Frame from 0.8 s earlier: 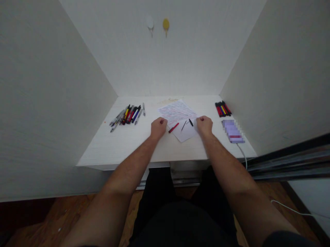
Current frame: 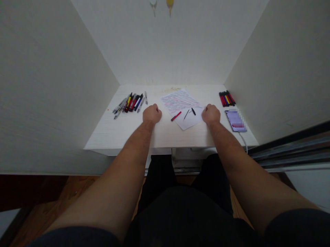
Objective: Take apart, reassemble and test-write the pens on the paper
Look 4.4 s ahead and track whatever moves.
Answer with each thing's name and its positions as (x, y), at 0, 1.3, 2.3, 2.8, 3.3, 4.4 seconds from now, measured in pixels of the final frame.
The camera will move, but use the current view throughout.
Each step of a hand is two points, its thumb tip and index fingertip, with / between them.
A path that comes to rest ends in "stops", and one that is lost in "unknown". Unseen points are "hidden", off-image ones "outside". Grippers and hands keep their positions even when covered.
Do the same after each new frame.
left hand: (158, 110)/(158, 110) (157, 110)/(157, 111) (156, 110)/(157, 113) (171, 108)/(171, 110) (176, 114)/(175, 113) (175, 114)/(174, 116)
right hand: (207, 108)/(207, 109) (206, 110)/(206, 110) (205, 110)/(205, 111) (206, 110)/(205, 111) (190, 106)/(189, 108) (183, 113)/(184, 116)

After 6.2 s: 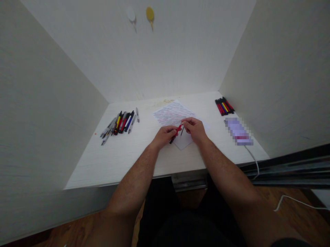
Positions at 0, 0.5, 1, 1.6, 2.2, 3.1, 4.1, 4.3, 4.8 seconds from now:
red pen barrel: (176, 133) (175, 133) (170, 129) (171, 130) (170, 131) (173, 134) stops
thin pen refill: (182, 131) (182, 131) (182, 131) (182, 131) (176, 132) (192, 116) (181, 126) stops
small pen spring: (181, 123) (180, 123) (194, 118) hidden hidden hidden hidden hidden hidden
left hand: (178, 131)/(181, 130) (177, 131)/(180, 130) (172, 128)/(171, 126) (171, 126)/(173, 126) (172, 127)/(172, 127) (176, 132)/(176, 132) stops
right hand: (182, 122)/(182, 121) (182, 124)/(179, 123) (196, 117)/(194, 117) (189, 124)/(187, 123) (179, 131)/(181, 132) (187, 119)/(189, 119) (183, 121)/(184, 122) stops

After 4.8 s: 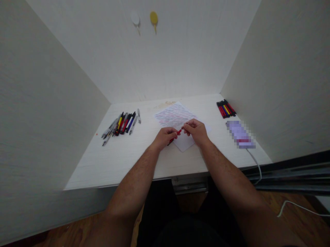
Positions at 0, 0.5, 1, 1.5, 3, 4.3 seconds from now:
thin pen refill: (182, 128) (182, 123) (180, 121) (180, 122) (185, 126) (184, 123)
small pen spring: hidden (187, 127) (187, 127) hidden (192, 121) hidden
right hand: (183, 125)/(186, 127) (192, 120)/(191, 120) (189, 128)/(187, 127) (183, 129)/(183, 130) (195, 117)/(196, 118) (198, 118)/(199, 121)

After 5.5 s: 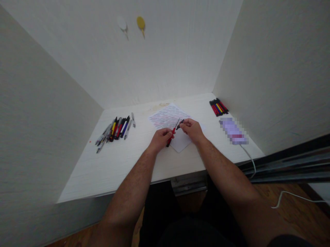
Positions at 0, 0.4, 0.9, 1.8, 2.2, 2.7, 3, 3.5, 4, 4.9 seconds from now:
black pen tip section: (180, 125) (178, 126) (188, 119) (187, 120) (180, 125) (180, 125) (182, 125) (180, 126) (180, 127) (179, 129)
right hand: (179, 125)/(182, 125) (178, 126)/(182, 126) (188, 118)/(191, 120) (188, 119)/(191, 120) (181, 124)/(183, 124) (181, 124)/(183, 124) (182, 125)/(184, 124) (182, 125)/(184, 123) (181, 126)/(183, 124) (178, 126)/(185, 128)

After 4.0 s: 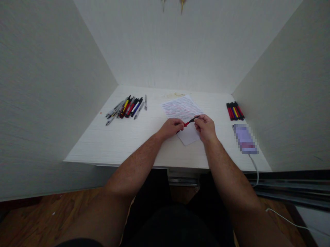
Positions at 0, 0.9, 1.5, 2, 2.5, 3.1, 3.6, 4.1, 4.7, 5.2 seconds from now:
black pen tip section: (192, 120) (191, 122) (192, 120) (191, 120) (191, 121) (190, 122) (190, 121) (190, 121) (191, 121) (198, 117)

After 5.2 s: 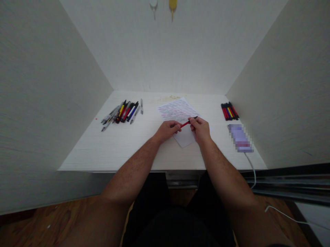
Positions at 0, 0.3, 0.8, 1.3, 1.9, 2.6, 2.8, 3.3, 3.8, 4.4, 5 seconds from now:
red pen barrel: (184, 125) (187, 121) (188, 121) (188, 121) (194, 125) (195, 119) (194, 120) (193, 120) (194, 120) (195, 120) (198, 119)
black pen tip section: (194, 119) (203, 117) (205, 115) (203, 115) (200, 115) (182, 123) (181, 123) (181, 123) (182, 123) stops
left hand: (181, 126)/(182, 128) (180, 123)/(181, 127) (180, 124)/(180, 127) (180, 125)/(180, 128) (174, 128)/(170, 117) (179, 130)/(174, 120) stops
right hand: (191, 118)/(191, 122) (201, 114)/(200, 118) (202, 114)/(200, 117) (200, 115)/(198, 117) (198, 116)/(202, 109) (183, 121)/(182, 123) (183, 122)/(182, 122) (182, 122)/(181, 122) (183, 121)/(182, 122) (185, 121)/(184, 122) (187, 120)/(186, 124)

